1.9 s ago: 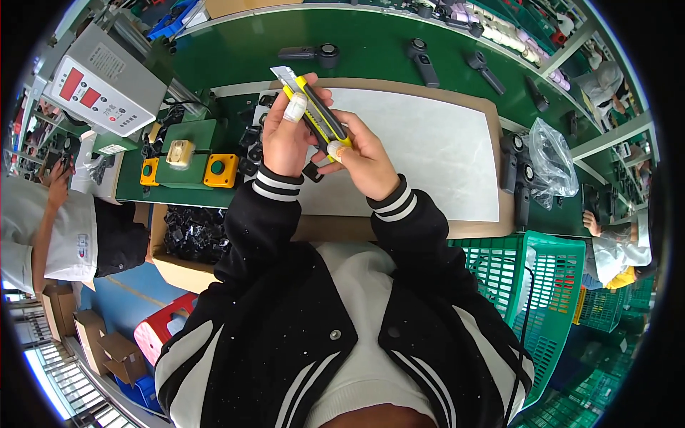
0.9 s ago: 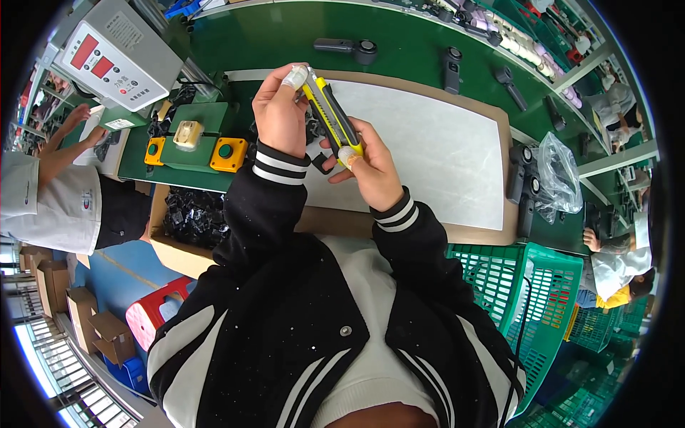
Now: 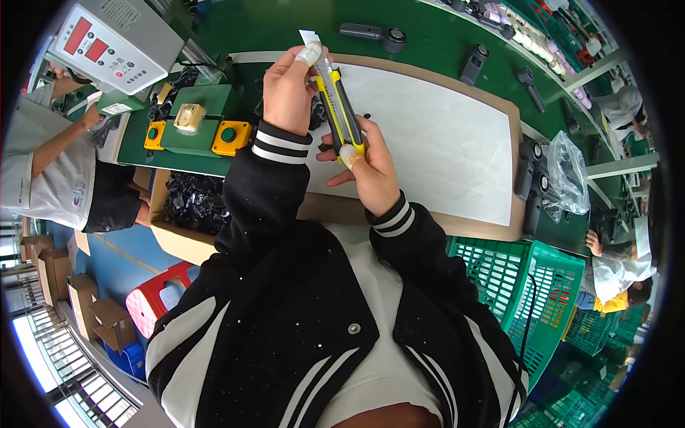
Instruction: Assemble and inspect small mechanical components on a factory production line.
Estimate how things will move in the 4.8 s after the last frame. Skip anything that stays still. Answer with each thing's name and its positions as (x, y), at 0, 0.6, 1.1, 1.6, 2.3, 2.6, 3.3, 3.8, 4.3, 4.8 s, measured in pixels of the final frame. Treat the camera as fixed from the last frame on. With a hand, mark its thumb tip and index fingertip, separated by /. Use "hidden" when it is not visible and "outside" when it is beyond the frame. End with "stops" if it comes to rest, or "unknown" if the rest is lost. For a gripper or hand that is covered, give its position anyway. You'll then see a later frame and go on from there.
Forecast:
yellow and black utility knife: (339, 111) (332, 117) (334, 116) (201, 190) (97, 190) (108, 185) (108, 184) (99, 183) (119, 167) (122, 173)
left hand: (310, 56)/(321, 50) (293, 50)/(306, 46) (296, 51)/(308, 54) (215, 182)/(215, 178) (86, 175)/(93, 176) (84, 172)/(90, 170) (84, 159)/(93, 154) (87, 173)/(90, 164) (113, 156)/(119, 153) (122, 165)/(126, 161)
right hand: (350, 157)/(349, 116) (348, 160)/(345, 120) (345, 158)/(343, 123) (315, 192)/(299, 166) (349, 155)/(335, 143) (349, 156)/(336, 144) (349, 156)/(336, 145) (351, 153)/(337, 143) (355, 151)/(342, 142) (359, 148)/(346, 138)

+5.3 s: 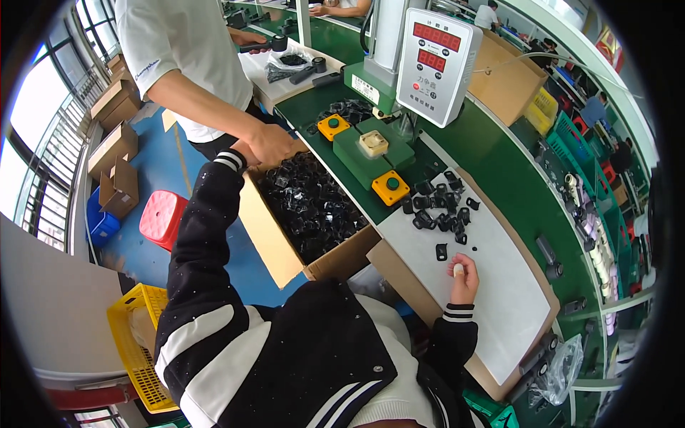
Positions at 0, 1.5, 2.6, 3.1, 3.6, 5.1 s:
dark grey handheld fan: (548, 257) (548, 257) (554, 282) (501, 278) (492, 277) (492, 277)
left hand: (278, 152)/(287, 142) (483, 298)/(496, 295) (532, 283)/(538, 265) (480, 288)/(493, 260) (450, 250)/(464, 235) (457, 238)/(468, 235)
right hand: (458, 271)/(457, 258) (552, 379)/(555, 373) (546, 366)/(548, 364) (562, 362)/(566, 356) (559, 354)/(554, 350) (490, 291)/(494, 284)

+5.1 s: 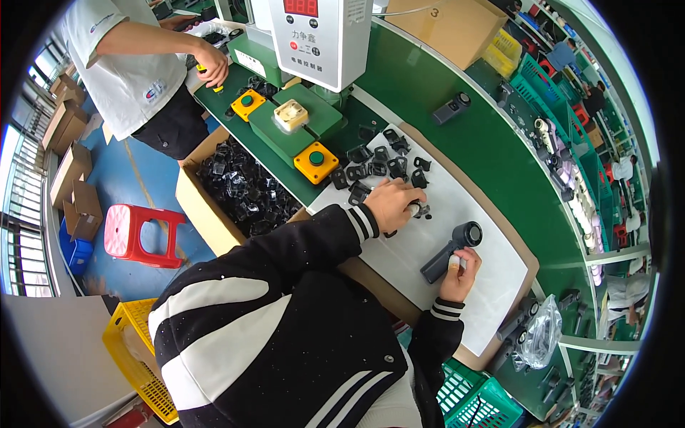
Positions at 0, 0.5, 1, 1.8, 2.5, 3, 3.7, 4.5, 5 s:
dark grey handheld fan: (451, 253) (451, 253) (451, 253) (451, 253) (454, 244) (473, 247) (483, 232) (467, 124) (505, 152)
small black plastic cover: (414, 207) (406, 178) (431, 195) (450, 243) (452, 240) (465, 244) hidden hidden hidden
left hand: (405, 207)/(418, 201) (404, 194)/(416, 178) (427, 206)/(444, 186) (444, 240)/(459, 231) (443, 241)/(450, 232) (441, 252)/(467, 234) (456, 230)/(468, 224) (462, 115)/(464, 109) (422, 234)/(444, 222)
right hand: (453, 262)/(456, 254) (452, 255)/(461, 247) (462, 263)/(474, 252) (450, 255)/(450, 251) (447, 258)/(456, 244) (457, 263)/(475, 245) (463, 236)/(474, 225) (460, 242)/(468, 231) (486, 322)/(497, 313)

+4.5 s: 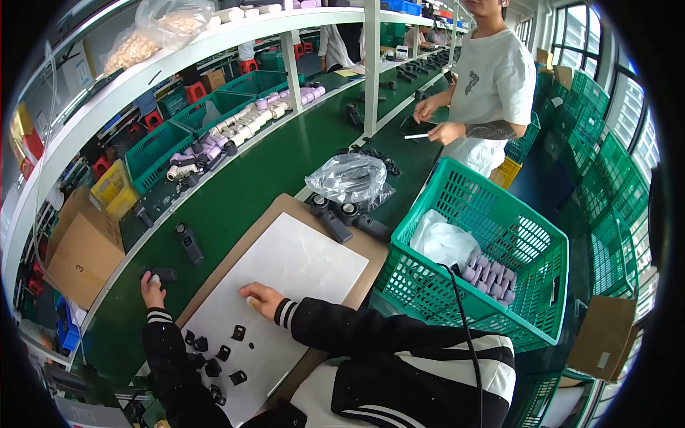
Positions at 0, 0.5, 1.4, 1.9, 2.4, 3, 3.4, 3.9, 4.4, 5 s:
yellow and black utility knife: outside outside outside outside outside outside outside (202, 427) (271, 260) (283, 204)
slim silver craft knife: hidden (289, 272) (257, 241) (274, 220) hidden hidden hidden (263, 221) (276, 211) (288, 185)
left hand: (154, 279)/(150, 273) (235, 357)/(223, 337) (274, 357)/(263, 338) (270, 358)/(261, 339) (200, 408)/(197, 393) outside outside/(181, 417) outside/(161, 419) (281, 274)/(261, 248) (283, 204)/(277, 195)
right hand: (253, 300)/(242, 293) (304, 295)/(292, 287) (274, 235)/(266, 235) (280, 209)/(277, 212) (277, 212)/(274, 209) (293, 208)/(287, 208) (279, 213)/(278, 213) (277, 209)/(276, 209) (293, 221)/(286, 218) (286, 204)/(274, 208)

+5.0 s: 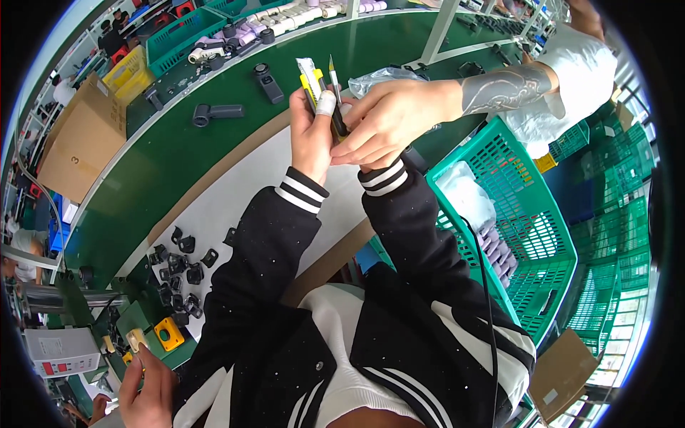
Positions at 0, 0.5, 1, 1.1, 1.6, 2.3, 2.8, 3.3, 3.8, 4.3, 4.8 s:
yellow and black utility knife: (322, 102) (337, 84) (366, 65) (381, 55) hidden hidden hidden hidden hidden hidden hidden
dark grey handheld fan: (364, 127) (364, 127) (364, 127) (364, 127) (364, 127) (364, 127) (364, 127) (362, 126) (360, 125) (363, 117) (361, 107)
clear plastic bag of parts: (385, 80) (385, 80) (385, 80) (385, 80) (385, 80) (399, 96) (407, 91) (399, 100) stops
slim silver craft knife: (335, 81) (344, 68) (379, 53) (397, 49) hidden hidden hidden hidden hidden hidden hidden
left hand: (327, 98)/(322, 86) (343, 82)/(346, 67) (379, 68)/(385, 50) (394, 63)/(402, 47) (363, 152)/(365, 133) (260, 242)/(252, 218) (238, 265)/(225, 245) (241, 267)/(228, 246) (264, 256)/(259, 238) (272, 251)/(269, 234) (272, 246)/(271, 231)
right hand: (327, 101)/(311, 103) (369, 87)/(346, 88) (402, 127)/(399, 115) (402, 131)/(400, 119) (398, 118)/(391, 113) (398, 117)/(397, 114) (409, 99)/(411, 96) (348, 129)/(345, 121) (374, 124)/(369, 116) (360, 132)/(358, 129) (361, 121)/(358, 117)

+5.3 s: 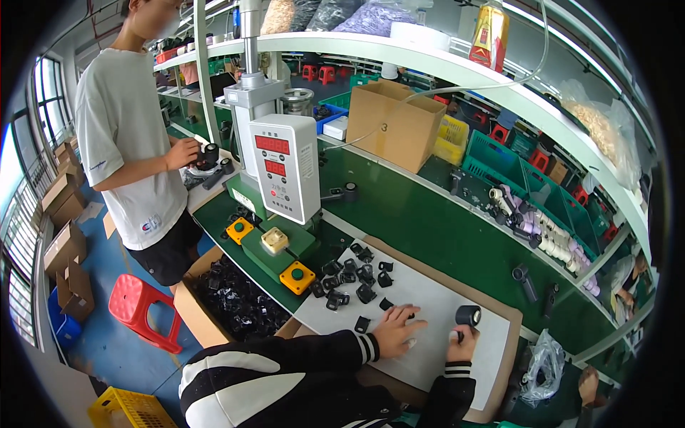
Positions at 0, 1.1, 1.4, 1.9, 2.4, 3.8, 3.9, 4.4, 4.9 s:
dark grey handheld fan: (464, 326) (427, 321) (426, 320) (429, 316) (431, 320) (439, 309) (440, 310) (442, 309) (444, 301)
small black plastic cover: (411, 315) (418, 307) (432, 318) (433, 314) (442, 306) (450, 309) (449, 309) (448, 305) hidden
left hand: (407, 339)/(423, 324) (399, 306)/(411, 302) (407, 318)/(418, 311) (412, 311)/(424, 300) (422, 303)/(433, 292) (427, 315)/(437, 299) (426, 316)/(438, 298) (429, 315)/(441, 299) (435, 314)/(447, 304)
right hand: (455, 338)/(456, 331) (430, 332)/(434, 325) (424, 327)/(428, 320) (424, 324)/(440, 318) (435, 327)/(450, 320) (439, 324)/(450, 307) (440, 326)/(451, 307) (441, 325)/(453, 306) (447, 313)/(453, 305)

